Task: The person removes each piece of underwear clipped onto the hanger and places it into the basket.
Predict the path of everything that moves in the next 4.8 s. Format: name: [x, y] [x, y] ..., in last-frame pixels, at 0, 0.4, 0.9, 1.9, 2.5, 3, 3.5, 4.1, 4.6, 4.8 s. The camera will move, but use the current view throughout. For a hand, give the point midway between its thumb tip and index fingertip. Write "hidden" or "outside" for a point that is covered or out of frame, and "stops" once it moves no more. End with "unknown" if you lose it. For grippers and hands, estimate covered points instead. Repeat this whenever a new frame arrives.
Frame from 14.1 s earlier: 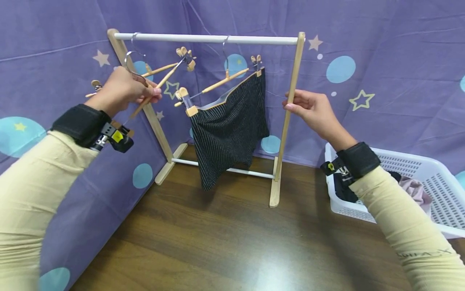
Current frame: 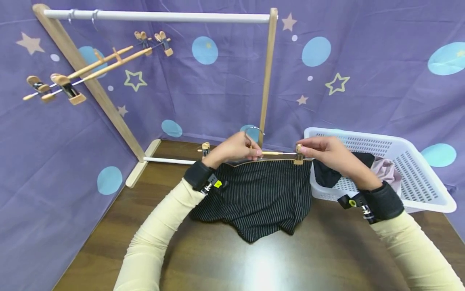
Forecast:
right hand: [293, 147] [291, 152] [291, 153] [290, 153] [290, 153] [292, 158] [294, 160] [294, 156] stops

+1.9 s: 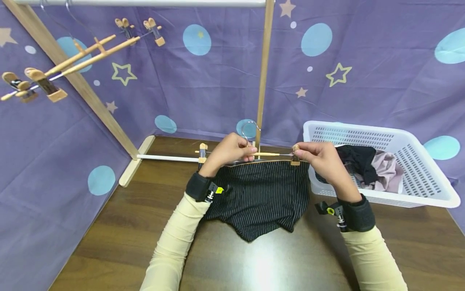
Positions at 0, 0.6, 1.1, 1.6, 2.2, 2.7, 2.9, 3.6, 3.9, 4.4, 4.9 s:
black pinstriped underwear: [256, 196] [256, 196] [257, 197] [257, 198] [256, 197] [256, 196] [256, 196] [254, 203] [254, 203] [251, 204] [248, 207]
left hand: [250, 153] [250, 153] [251, 155] [252, 156] [251, 154] [252, 153] [252, 153] [252, 155] [252, 155] [253, 157] [254, 166]

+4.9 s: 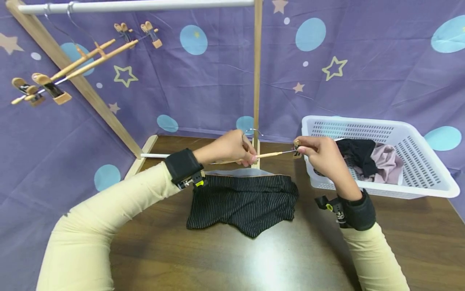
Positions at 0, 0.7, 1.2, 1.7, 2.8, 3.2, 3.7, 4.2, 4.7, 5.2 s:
wooden clip hanger: [251, 158] [250, 171] [252, 175] [258, 182] [253, 173] [255, 168] [259, 168] stops
black pinstriped underwear: [246, 201] [244, 211] [244, 212] [248, 222] [249, 224] [249, 224] [248, 228] [246, 229] stops
left hand: [251, 161] [251, 174] [252, 176] [258, 184] [254, 167] [254, 164] [257, 165] stops
right hand: [291, 144] [287, 148] [286, 148] [283, 147] [282, 139] [271, 161] [237, 196] [227, 203] [227, 211] [227, 213]

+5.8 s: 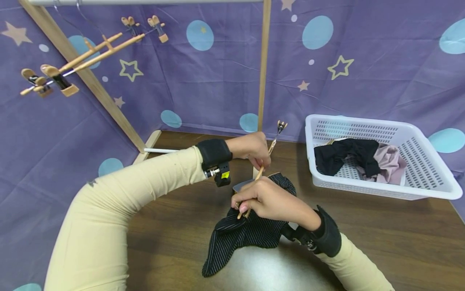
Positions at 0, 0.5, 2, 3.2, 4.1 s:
right hand: [230, 210] [229, 209] [228, 199] [228, 198] [228, 203]

